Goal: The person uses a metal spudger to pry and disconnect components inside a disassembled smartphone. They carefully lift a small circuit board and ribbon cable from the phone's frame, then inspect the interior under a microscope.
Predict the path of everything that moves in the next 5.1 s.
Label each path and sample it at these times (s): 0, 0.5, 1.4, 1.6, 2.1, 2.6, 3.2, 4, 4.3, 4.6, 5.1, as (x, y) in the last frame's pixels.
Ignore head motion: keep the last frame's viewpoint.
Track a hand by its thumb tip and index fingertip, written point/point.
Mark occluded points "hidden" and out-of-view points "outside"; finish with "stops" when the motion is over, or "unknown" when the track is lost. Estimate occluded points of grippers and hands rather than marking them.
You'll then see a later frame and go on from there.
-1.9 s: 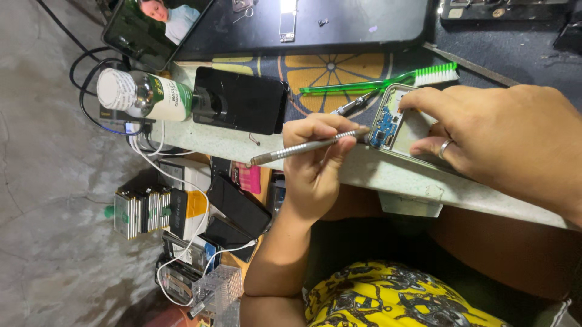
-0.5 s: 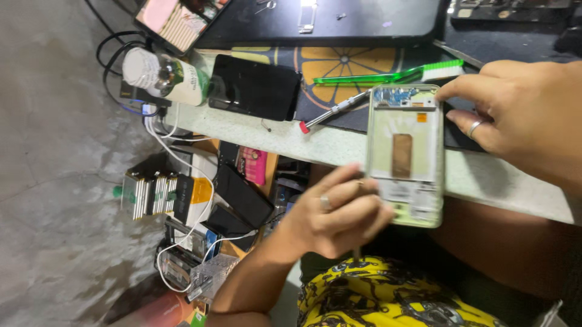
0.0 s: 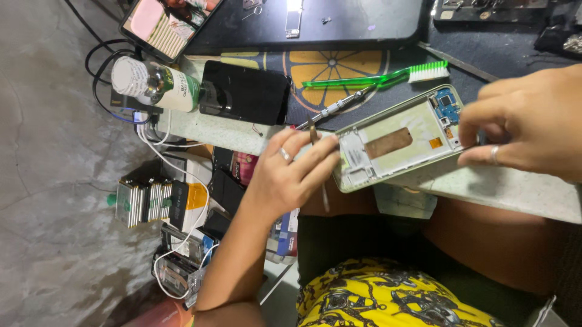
metal spudger: (320, 171) (294, 193) (376, 174) (386, 181) (394, 187) (393, 175) (396, 187) (407, 198) (408, 198) (407, 197) (423, 195)
light green phone frame: (398, 139) (409, 126) (392, 132) (392, 131) (392, 130) (393, 130) (393, 127) (393, 128) (393, 129) (394, 130) (404, 134)
small blue circuit board: (446, 106) (467, 106) (465, 117) stops
left hand: (325, 165)/(335, 150) (314, 160)/(315, 149) (412, 157)/(410, 148) (424, 161)/(417, 157) (428, 158)/(424, 153) (430, 153)/(423, 148) (428, 165)/(424, 161) (433, 170)/(415, 179) (436, 170)/(421, 176) (437, 171)/(428, 170) (439, 177)/(418, 187)
right hand: (469, 165)/(467, 140) (454, 157)/(450, 77) (468, 152)/(464, 95) (465, 152)/(463, 98) (462, 150)/(464, 95) (463, 150)/(465, 98) (464, 146)/(465, 95) (471, 146)/(460, 95) (471, 146)/(463, 95) (472, 146)/(463, 96) (474, 149)/(463, 100)

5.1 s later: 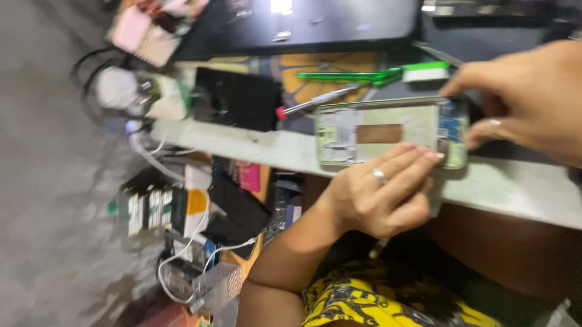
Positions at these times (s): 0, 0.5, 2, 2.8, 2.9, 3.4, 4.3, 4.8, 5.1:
metal spudger: (409, 200) (398, 202) (399, 205) (399, 203) (400, 205) (397, 203) (399, 202) (393, 202) (388, 184)
light green phone frame: (391, 134) (385, 134) (379, 133) (381, 134) (380, 133) stops
left hand: (424, 180)/(403, 192) (417, 180)/(395, 190) (420, 185)/(402, 194) (422, 183)/(409, 186) (421, 184)/(403, 193) (422, 177)/(399, 196) (422, 178)/(401, 189) (421, 179)/(413, 177) (405, 158)/(407, 151)

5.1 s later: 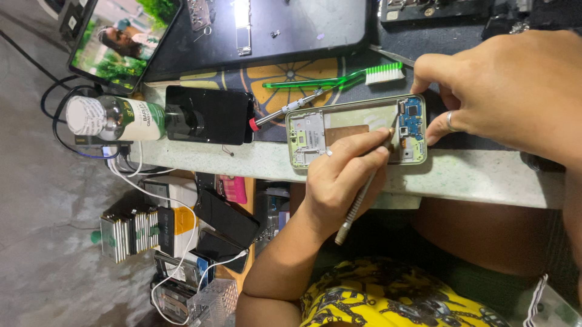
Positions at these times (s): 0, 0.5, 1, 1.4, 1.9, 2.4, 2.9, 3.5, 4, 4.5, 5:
metal spudger: (368, 182) (370, 178) (364, 190) (367, 192) (354, 180) (343, 172) (339, 160) (366, 192) (373, 193) (347, 170) (369, 195)
left hand: (383, 155)/(383, 149) (387, 150)/(384, 142) (389, 158)/(382, 157) (390, 161)/(386, 157) (385, 157)/(385, 143) (380, 152)/(377, 140) (378, 146)/(378, 134) (388, 166)/(393, 154) (389, 168)/(394, 154) (383, 154)/(381, 142) (392, 165)/(397, 152)
right hand: (430, 137)/(429, 89) (429, 132)/(428, 90) (428, 117)/(426, 89) stops

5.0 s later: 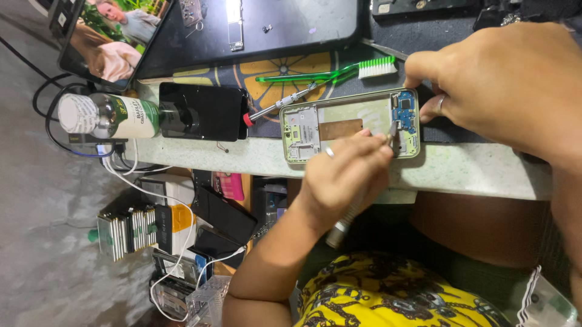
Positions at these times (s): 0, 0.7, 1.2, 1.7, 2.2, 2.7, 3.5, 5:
metal spudger: (361, 191) (348, 175) (375, 192) (377, 192) (379, 189) (379, 189) (380, 188) (372, 183)
small blue circuit board: (406, 110) (406, 110) (406, 110) (406, 110) (404, 123) (406, 124) (409, 124) (409, 109)
left hand: (384, 160)/(388, 148) (381, 150)/(378, 138) (387, 166)/(392, 150) (392, 171)/(395, 152) (389, 172)/(394, 151) (389, 174)/(394, 151) (387, 171)/(396, 148) (385, 162)/(394, 144)
right hand: (420, 115)/(421, 82) (420, 116)/(420, 86) (422, 115)/(420, 84) (418, 134)/(400, 91) (429, 120)/(403, 107) (419, 131)/(400, 107) (418, 138)/(404, 115) (421, 92)/(423, 80)

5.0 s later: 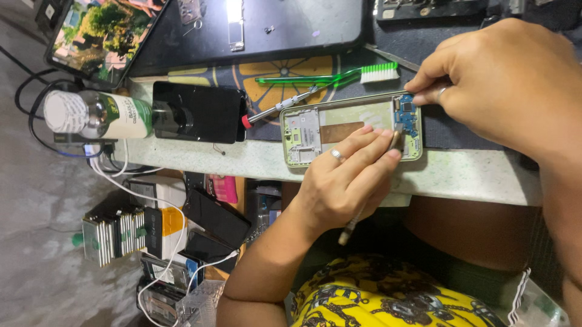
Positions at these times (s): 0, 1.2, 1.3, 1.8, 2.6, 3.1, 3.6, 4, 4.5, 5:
metal spudger: (371, 186) (370, 192) (369, 192) (367, 192) (373, 187) (362, 192) (364, 192) (364, 190) (365, 189) (360, 192)
small blue circuit board: (407, 114) (405, 116) (406, 116) (402, 124) (411, 122) hidden hidden hidden (402, 120) (402, 120)
left hand: (384, 166)/(393, 148) (387, 171)/(391, 157) (388, 165)/(393, 154) (382, 176)/(390, 162) (379, 185)/(392, 168) (370, 184)/(386, 171) (373, 183)/(387, 167) (379, 183)/(387, 167) (378, 178)/(386, 161) (383, 170)/(385, 162)
right hand: (418, 96)/(419, 85) (419, 94)/(418, 83) (419, 94)/(418, 84) (423, 110)/(399, 111) (428, 122)/(412, 114) (396, 124)/(397, 121) (395, 123)/(398, 120) (403, 109)/(399, 103) (422, 167)/(438, 119) (411, 160)/(421, 128)

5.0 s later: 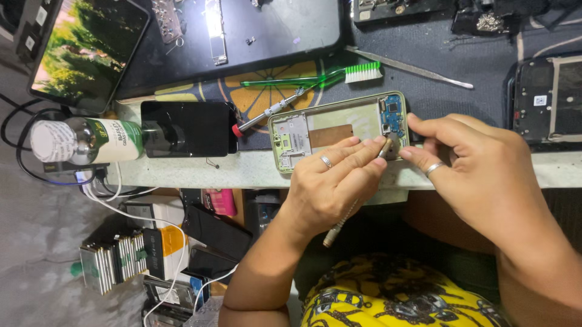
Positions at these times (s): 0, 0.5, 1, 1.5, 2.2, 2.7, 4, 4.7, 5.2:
metal spudger: (358, 191) (358, 193) (368, 200) (371, 203) (371, 202) (368, 204) (350, 197) (350, 189) (352, 178)
light green phone frame: (338, 133) (340, 133) (341, 134) (338, 133) (342, 134) (345, 134) (345, 138) (345, 145) (349, 144)
small blue circuit board: (393, 114) (393, 114) (393, 114) (393, 114) (393, 114) (393, 114) (393, 114) (398, 124) (403, 123)
left hand: (379, 167)/(381, 159) (377, 174)/(376, 166) (386, 175)/(387, 158) (388, 162)/(382, 164) (389, 169)/(383, 165) (388, 167)/(380, 166) (372, 174)/(373, 162) (364, 179)/(376, 155) (366, 170)/(378, 150)
right hand: (406, 155)/(414, 122) (409, 153)/(409, 97) (407, 147)/(405, 93) (405, 145)/(406, 94) (405, 153)/(397, 98) (408, 149)/(407, 97) (404, 153)/(402, 98) (406, 153)/(395, 96) (403, 153)/(396, 96)

